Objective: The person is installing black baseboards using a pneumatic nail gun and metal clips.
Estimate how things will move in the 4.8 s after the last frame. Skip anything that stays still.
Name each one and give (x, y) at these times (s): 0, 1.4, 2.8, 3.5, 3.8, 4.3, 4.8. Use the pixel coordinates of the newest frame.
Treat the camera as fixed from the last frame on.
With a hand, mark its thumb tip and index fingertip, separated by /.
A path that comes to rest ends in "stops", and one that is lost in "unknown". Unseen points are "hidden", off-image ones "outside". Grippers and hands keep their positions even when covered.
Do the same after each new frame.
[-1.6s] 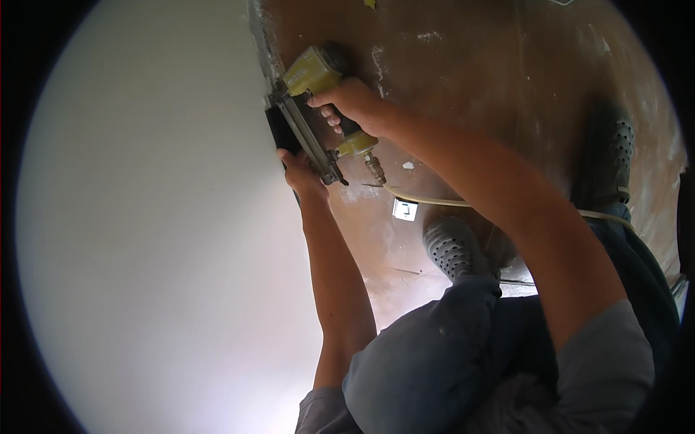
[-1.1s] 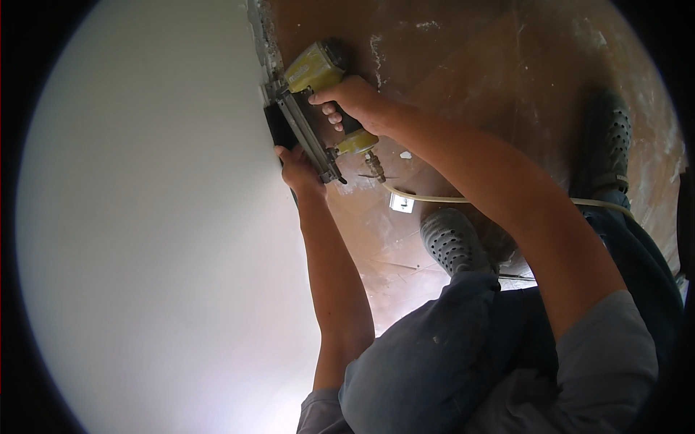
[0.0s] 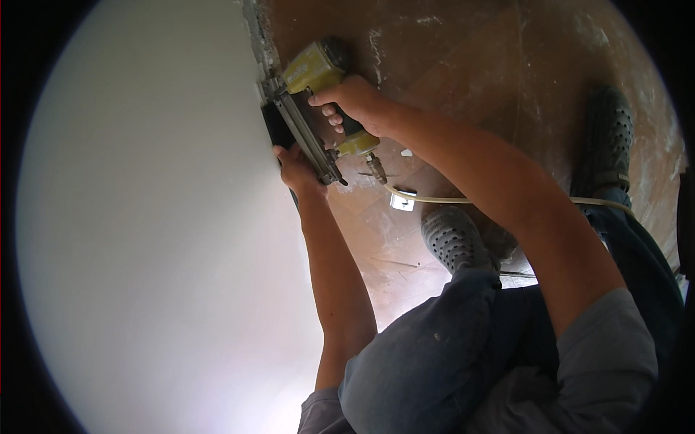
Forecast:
yellow pneumatic nail gun: (318, 98) (352, 66) (372, 60) stops
black baseboard piece: (280, 138) (298, 167) (331, 193) (322, 187) (331, 194) (344, 245) (311, 192)
left hand: (272, 150)/(308, 135) (320, 226)/(303, 229) (350, 256)/(341, 247) (336, 218)/(325, 214) (340, 226)/(334, 222) (353, 280)/(343, 275) (330, 234)/(315, 235)
right hand: (310, 99)/(317, 105) (369, 102)/(359, 54) (284, 99)/(279, 75) unknown

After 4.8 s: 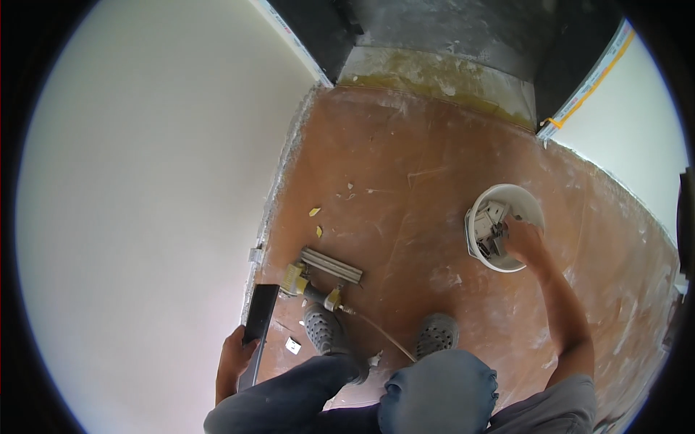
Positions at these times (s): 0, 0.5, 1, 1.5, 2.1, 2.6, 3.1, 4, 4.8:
black baseboard piece: (257, 320) (322, 280) (342, 282) (330, 286) (354, 299) (353, 291) (361, 297) (359, 294) (342, 283)
metal baseboard clip: hidden hidden (512, 242) (480, 231) (426, 266) (400, 272) (396, 285) (385, 287) (372, 263)
left hand: (257, 342)/(250, 339) (309, 304)/(307, 289) (330, 296)/(323, 294) (326, 300)/(331, 293) (343, 305)/(330, 302) (347, 298)/(337, 292) (344, 304)/(342, 292) (341, 304)/(337, 294) (321, 303)/(317, 292)
right hand: (510, 236)/(508, 227) (513, 249)/(508, 236) (514, 245)/(518, 238) (495, 233)/(490, 232) (433, 271)/(431, 247) (403, 274)/(408, 260) (398, 290)/(392, 278) (378, 294)/(380, 282) (375, 274)/(380, 251)

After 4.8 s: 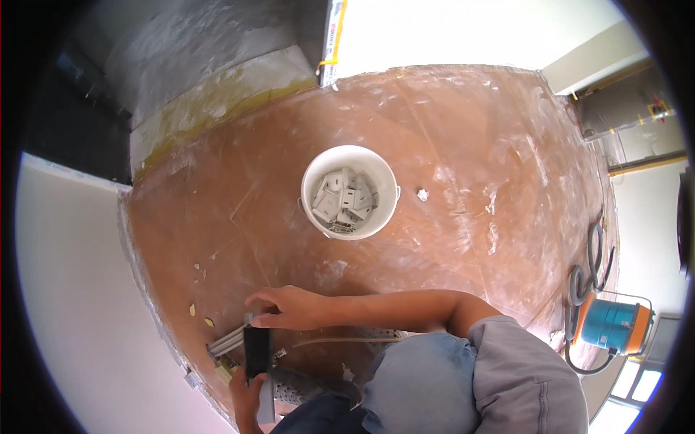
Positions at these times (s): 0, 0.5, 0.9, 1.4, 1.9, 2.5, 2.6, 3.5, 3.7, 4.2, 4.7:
yellow pneumatic nail gun: (229, 354) (229, 354) (229, 354) (250, 335) (310, 261) (324, 234) (323, 238) (424, 180) (449, 164) (489, 154) (487, 154)
black baseboard piece: (256, 352) (220, 366) (234, 352) (229, 362) (194, 346) (201, 353) (203, 360) (205, 326) (193, 283) (326, 121) (324, 96)
white bucket of clips: (349, 193) (426, 167) (487, 168) stops
metal baseboard clip: (255, 320) (208, 334) (229, 314) (219, 328) (176, 322) (180, 333) (182, 341) (198, 290) (196, 242) (357, 110) (346, 86)
left hand: (264, 377)/(253, 371) (233, 385)/(223, 380) (241, 378)/(236, 381) (239, 385)/(236, 390) (210, 363)/(203, 366) (218, 367)/(213, 372) (222, 376)/(215, 379) (210, 350)/(203, 339) (192, 314)/(186, 299) (305, 131)/(306, 124) (308, 102)/(304, 99)
right hand: (265, 327)/(254, 304) (360, 194)/(364, 189) (307, 278)/(297, 268) (271, 365)/(242, 346) (329, 276)/(309, 237) (329, 254)/(326, 212) (329, 258)/(324, 217) (427, 194)/(431, 154) (447, 181)/(455, 148) (480, 171)/(492, 148) (477, 173)/(491, 149)

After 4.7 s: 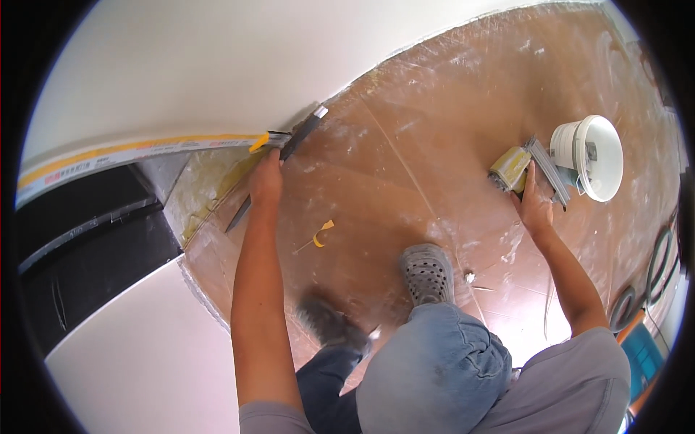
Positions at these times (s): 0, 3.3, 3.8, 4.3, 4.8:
yellow pneumatic nail gun: (526, 174) (378, 147) (383, 157) (400, 150) (398, 133)
black baseboard piece: (296, 139) (299, 127) (314, 142) (309, 119) (304, 117)
metal baseboard clip: (320, 112) (327, 103) (350, 118) (349, 84) (342, 85)
left hand: (280, 160)/(276, 154) (289, 144)/(270, 151) (286, 164)/(278, 163) (290, 142)/(274, 152) (282, 140)/(260, 151)
right hand: (512, 193)/(535, 161) (413, 177)/(408, 139) (397, 174)/(383, 144) (414, 169)/(408, 134) (399, 162)/(400, 124)

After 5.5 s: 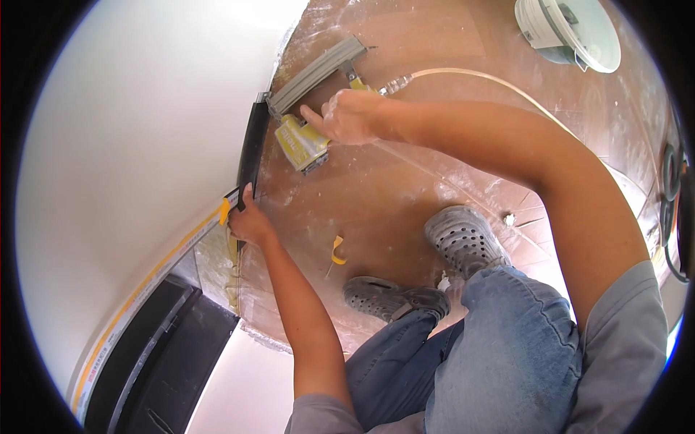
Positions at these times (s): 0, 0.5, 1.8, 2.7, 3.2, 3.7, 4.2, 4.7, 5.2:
yellow pneumatic nail gun: (317, 114) (315, 111) (316, 111) (315, 111) (349, 89) (313, 126) (309, 127) (307, 130) (305, 132)
black baseboard piece: (252, 152) (251, 151) (251, 152) (251, 154) (250, 155) (248, 157) (245, 157) (246, 162) (243, 165)
left hand: (249, 184)/(240, 207) (248, 186)/(240, 208) (248, 186)/(240, 207) (248, 190)/(243, 210) (248, 193)/(238, 207) (247, 193)/(240, 208) (247, 193)/(238, 208) (247, 198)/(240, 211) (245, 200)/(238, 210)
right hand: (335, 136)/(307, 108) (337, 130)/(307, 106) (334, 136)/(311, 106) (334, 137)/(307, 107) (353, 112)/(356, 110) (310, 126)/(302, 128) (305, 128)/(304, 131) (303, 131)/(296, 134) (303, 133)/(296, 136)

